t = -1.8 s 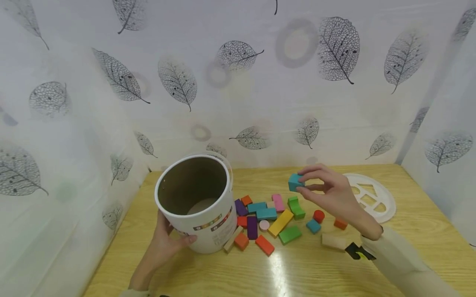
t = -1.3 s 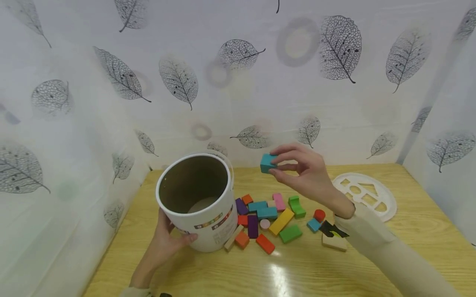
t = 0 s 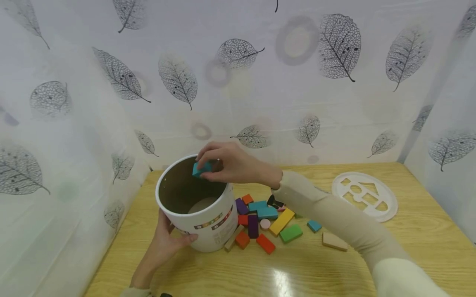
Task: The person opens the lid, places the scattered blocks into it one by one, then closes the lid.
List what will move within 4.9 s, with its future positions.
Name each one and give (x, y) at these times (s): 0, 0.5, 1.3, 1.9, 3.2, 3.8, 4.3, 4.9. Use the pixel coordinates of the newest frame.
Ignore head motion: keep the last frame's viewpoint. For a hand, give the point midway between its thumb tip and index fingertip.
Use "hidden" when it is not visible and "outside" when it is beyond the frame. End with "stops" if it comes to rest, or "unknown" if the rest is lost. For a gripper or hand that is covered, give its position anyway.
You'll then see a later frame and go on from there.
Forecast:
teal rectangular block: (201, 170) (195, 169) (197, 208) stops
teal rectangular block: (268, 213) (268, 213) (268, 213) (268, 213) (266, 210) (271, 194) (271, 177) (270, 167)
right hand: (200, 175) (193, 176) (197, 171) (263, 175) (260, 214) (267, 197) (270, 180) (269, 170)

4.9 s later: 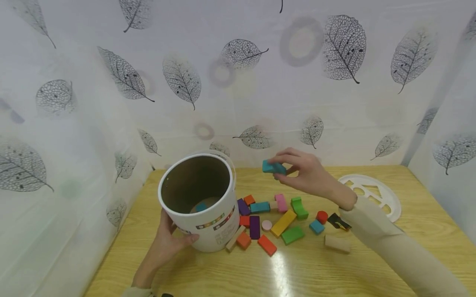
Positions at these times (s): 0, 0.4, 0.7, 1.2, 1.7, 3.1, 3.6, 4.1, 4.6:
teal rectangular block: (274, 167) (257, 160) (238, 157) (210, 167) (199, 176) hidden hidden hidden hidden
right hand: (272, 171) (256, 163) (236, 162) (207, 171) (195, 182) (292, 202) (298, 219) (299, 218) (301, 211)

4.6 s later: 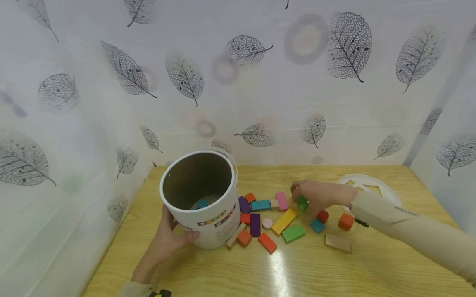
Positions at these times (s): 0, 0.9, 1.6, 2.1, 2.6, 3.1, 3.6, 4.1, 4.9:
green arch block: (302, 202) (295, 167) (224, 163) (198, 171) (203, 195) hidden hidden hidden hidden
orange cube block: (346, 221) (346, 221) (346, 221) (346, 221) (346, 221) (346, 221) (345, 221) (346, 222) (343, 211)
right hand: (302, 210) (292, 176) (222, 173) (194, 179) (196, 176) (310, 198) (344, 225) (344, 226) (337, 216)

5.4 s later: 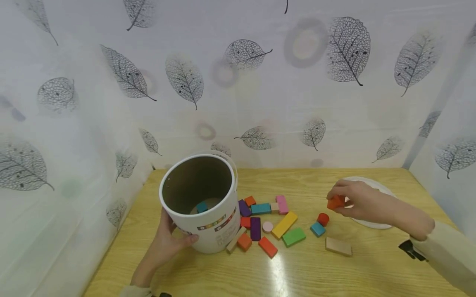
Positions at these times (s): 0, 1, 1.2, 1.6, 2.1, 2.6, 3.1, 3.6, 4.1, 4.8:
white toy bucket: (201, 204) (201, 204) (201, 204) (201, 203) (207, 200) (214, 197) stops
orange cube block: (336, 201) (262, 166) (239, 162) (214, 168) (215, 168) (219, 165) (228, 196) stops
left hand: (184, 213) (188, 215) (189, 215) (189, 216) (196, 211) (203, 208) stops
right hand: (333, 209) (263, 173) (239, 169) (212, 173) (213, 172) (218, 170) (254, 173) (289, 215) (289, 225) (294, 223)

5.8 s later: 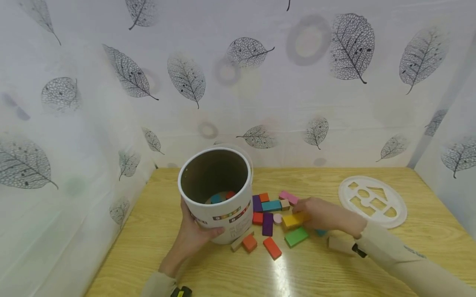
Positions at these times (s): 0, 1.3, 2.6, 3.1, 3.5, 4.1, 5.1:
long yellow block: (295, 219) (289, 189) (222, 161) (212, 164) (214, 170) hidden hidden
right hand: (298, 220) (292, 193) (230, 164) (219, 165) (220, 164) (268, 168) (287, 197)

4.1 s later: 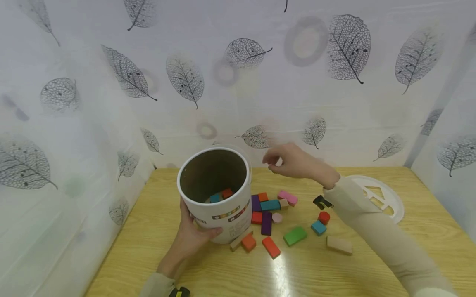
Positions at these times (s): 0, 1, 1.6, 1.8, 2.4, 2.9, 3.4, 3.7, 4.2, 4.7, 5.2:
pink arch block: (288, 197) (289, 195) (290, 193) (290, 186) (291, 167) (278, 160) (244, 152) (225, 159) (214, 167) (215, 167) (219, 198)
right hand: (266, 167) (286, 197) (286, 195) (287, 188) (288, 170) (275, 163) (240, 156) (222, 163) (211, 173) (213, 173) (241, 169)

